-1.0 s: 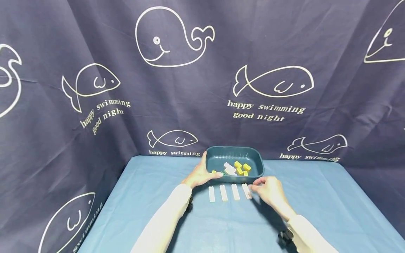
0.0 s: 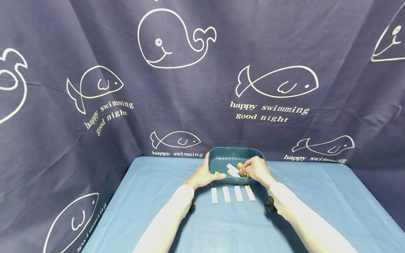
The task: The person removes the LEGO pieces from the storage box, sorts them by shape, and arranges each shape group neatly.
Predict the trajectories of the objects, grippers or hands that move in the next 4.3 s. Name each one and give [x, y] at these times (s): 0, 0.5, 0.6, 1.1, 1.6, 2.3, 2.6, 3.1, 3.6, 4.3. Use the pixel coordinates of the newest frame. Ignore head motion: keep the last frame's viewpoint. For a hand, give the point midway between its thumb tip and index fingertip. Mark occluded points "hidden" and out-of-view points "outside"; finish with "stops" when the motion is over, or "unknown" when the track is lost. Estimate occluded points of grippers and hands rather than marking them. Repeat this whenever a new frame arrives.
long pale pink LEGO brick: [233, 169] [233, 168] [233, 169] [232, 167] [231, 166] [229, 165] [229, 165] [228, 163] [228, 161] [232, 161]
right hand: [246, 172] [242, 173] [242, 172] [240, 171] [239, 170] [236, 169] [237, 169] [236, 168] [236, 166] [239, 166]

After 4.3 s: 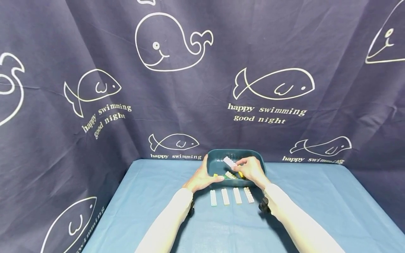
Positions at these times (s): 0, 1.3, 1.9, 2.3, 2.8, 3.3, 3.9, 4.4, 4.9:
long pale pink LEGO brick: [230, 163] [251, 175] [260, 186] [261, 190] [261, 193] stops
right hand: [238, 168] [258, 182] [267, 192] [269, 198] [268, 201] [268, 204] [268, 205] [267, 189] [251, 174]

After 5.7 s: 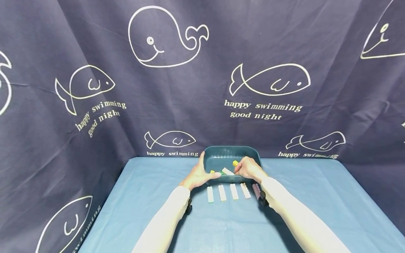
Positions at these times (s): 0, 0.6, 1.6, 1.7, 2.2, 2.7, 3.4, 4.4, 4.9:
long white LEGO brick: [228, 172] [226, 169] [226, 165] [226, 165] [227, 164] [231, 165] [234, 164] [244, 166] [259, 173]
right hand: [239, 175] [236, 173] [234, 170] [234, 169] [235, 169] [240, 170] [242, 170] [252, 172] [268, 181]

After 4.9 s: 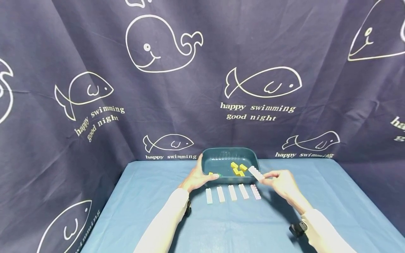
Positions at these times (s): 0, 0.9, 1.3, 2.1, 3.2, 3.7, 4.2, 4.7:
long white LEGO brick: [256, 174] [272, 189] [270, 191] [269, 192] hidden hidden hidden hidden
right hand: [265, 181] [280, 196] [278, 199] [277, 201] [256, 175] [246, 167] [243, 167] [242, 167]

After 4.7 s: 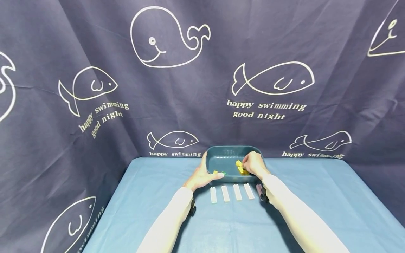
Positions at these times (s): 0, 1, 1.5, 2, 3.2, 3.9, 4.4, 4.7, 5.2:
small yellow LEGO brick: [239, 164] [237, 162] [236, 159] [236, 161] [234, 188] [218, 213] [215, 213] stops
right hand: [248, 166] [242, 164] [241, 162] [242, 164] [238, 194] [223, 220] [220, 220] [219, 221] [217, 222]

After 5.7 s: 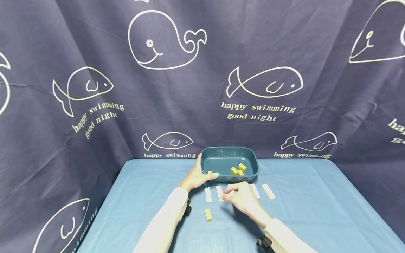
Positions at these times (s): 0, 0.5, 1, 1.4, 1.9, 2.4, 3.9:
small yellow LEGO brick: [242, 167] [242, 167] [242, 167] [241, 165] [241, 165] [240, 164] [235, 172]
right hand: [226, 197] [244, 170] [246, 167] [249, 168] [248, 168] [247, 169] [240, 177]

